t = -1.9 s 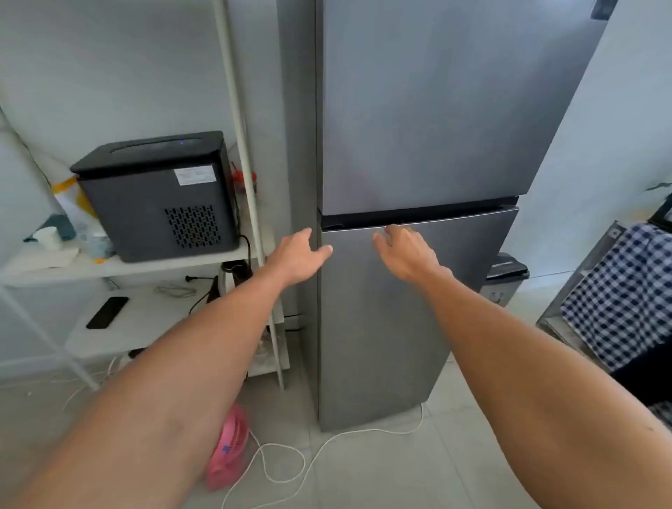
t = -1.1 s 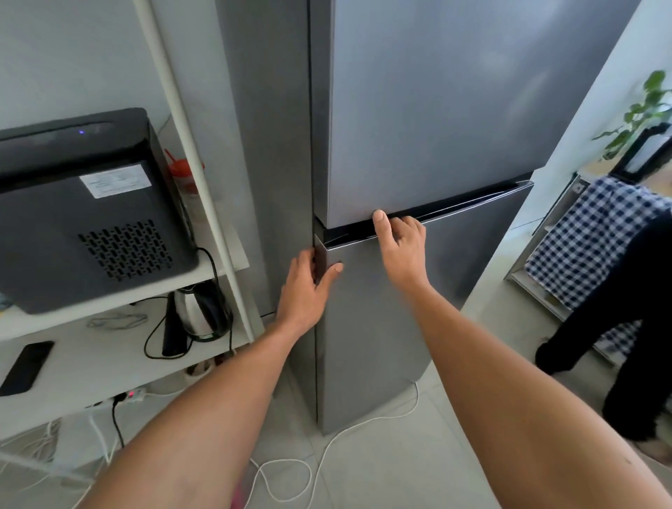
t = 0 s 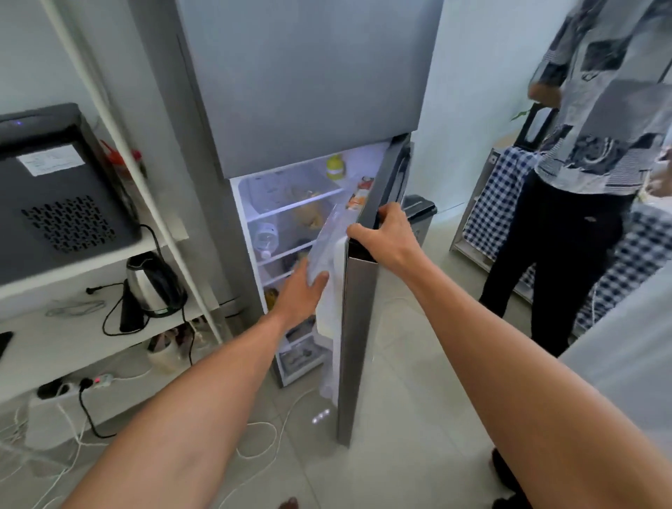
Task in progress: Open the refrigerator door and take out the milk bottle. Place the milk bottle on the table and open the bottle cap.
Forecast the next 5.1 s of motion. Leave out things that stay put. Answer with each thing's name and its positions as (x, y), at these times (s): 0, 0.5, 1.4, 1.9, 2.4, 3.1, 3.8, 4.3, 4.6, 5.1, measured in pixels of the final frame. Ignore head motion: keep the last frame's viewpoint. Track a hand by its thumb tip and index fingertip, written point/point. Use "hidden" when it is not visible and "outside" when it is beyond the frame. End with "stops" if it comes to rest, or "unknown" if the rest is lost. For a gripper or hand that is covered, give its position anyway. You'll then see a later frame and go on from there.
grey lower refrigerator door: (368, 289) (432, 296) (437, 264) (444, 263) (426, 290) (334, 293) (314, 261) stops
white plastic milk bottle: hidden (419, 323) (439, 318) (419, 310) (360, 316) (232, 283) (209, 261) (217, 256) (243, 254) (348, 272)
blue bottle cap: hidden (428, 281) (438, 284) (394, 281) (355, 261) (221, 225) (199, 210) (207, 202) (237, 195) (363, 208)
left hand: (328, 272)/(319, 256) (422, 284)/(411, 274) (445, 314)/(438, 315) (413, 315)/(410, 312) (349, 277)/(346, 296) (213, 239)/(213, 265) (192, 224)/(188, 243) (201, 215)/(191, 237) (221, 208)/(212, 231) (341, 216)/(330, 239)
right hand: (349, 226)/(370, 220) (511, 244)/(506, 248) (541, 238)/(542, 227) (544, 238)/(542, 227) (469, 251)/(481, 240) (286, 235)/(292, 208) (269, 223)/(248, 186) (271, 261)/(271, 280) (276, 267)/(263, 280) (381, 287)/(366, 301)

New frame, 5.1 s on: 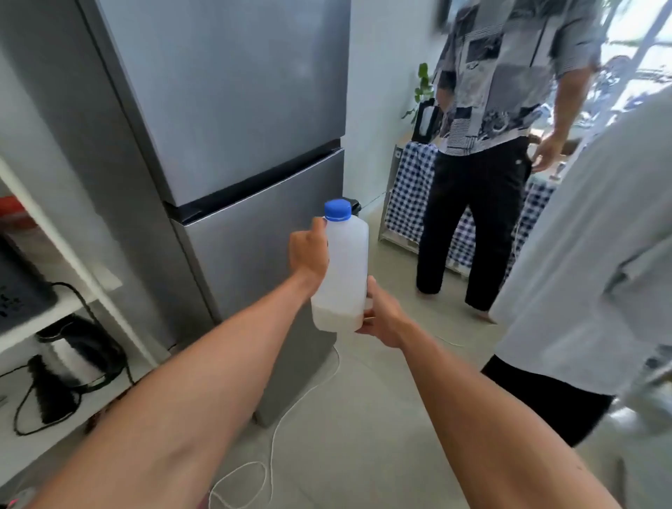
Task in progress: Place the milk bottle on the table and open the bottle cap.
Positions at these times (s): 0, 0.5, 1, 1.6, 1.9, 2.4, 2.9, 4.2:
white plastic milk bottle: (340, 271) (583, 362) outside hidden hidden hidden hidden hidden
blue bottle cap: (337, 209) (622, 286) outside hidden hidden hidden hidden hidden
left hand: (323, 220)/(319, 244) (589, 295)/(586, 326) outside unknown
right hand: (365, 279)/(351, 296) (618, 384)/(572, 390) outside unknown

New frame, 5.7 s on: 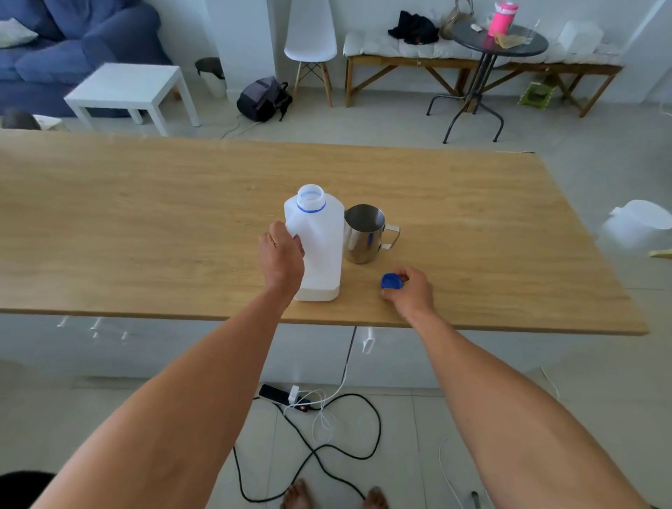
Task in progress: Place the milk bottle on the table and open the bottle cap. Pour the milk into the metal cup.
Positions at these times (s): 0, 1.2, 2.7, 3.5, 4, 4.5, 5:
white plastic milk bottle: (315, 248) (311, 245) (298, 265) (293, 261) stops
metal cup with handle: (363, 233) (364, 240) (370, 248) stops
left hand: (285, 236)/(289, 249) (292, 200)/(286, 242) (329, 211)/(316, 230) (329, 210)/(319, 224) stops
right hand: (380, 293)/(393, 275) (382, 251)/(368, 257) (376, 258)/(363, 260) stops

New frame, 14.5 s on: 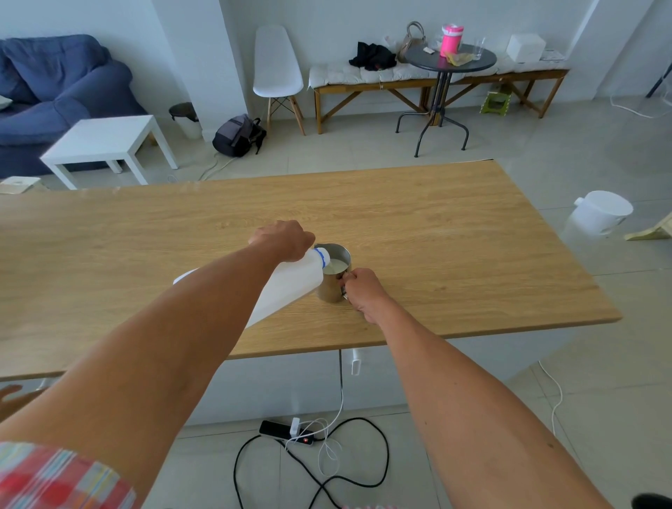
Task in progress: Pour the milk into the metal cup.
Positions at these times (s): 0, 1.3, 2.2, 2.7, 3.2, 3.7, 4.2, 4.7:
white plastic milk bottle: (270, 288) (270, 288) (272, 287) (271, 287) (272, 286) (272, 287) (271, 289) (269, 303)
left hand: (302, 236)/(291, 249) (302, 237)/(292, 249) (303, 236)/(292, 249) (304, 236)/(293, 248) (305, 236)/(294, 248) (306, 237)/(294, 247) (305, 236)/(293, 249) (285, 233)/(276, 256)

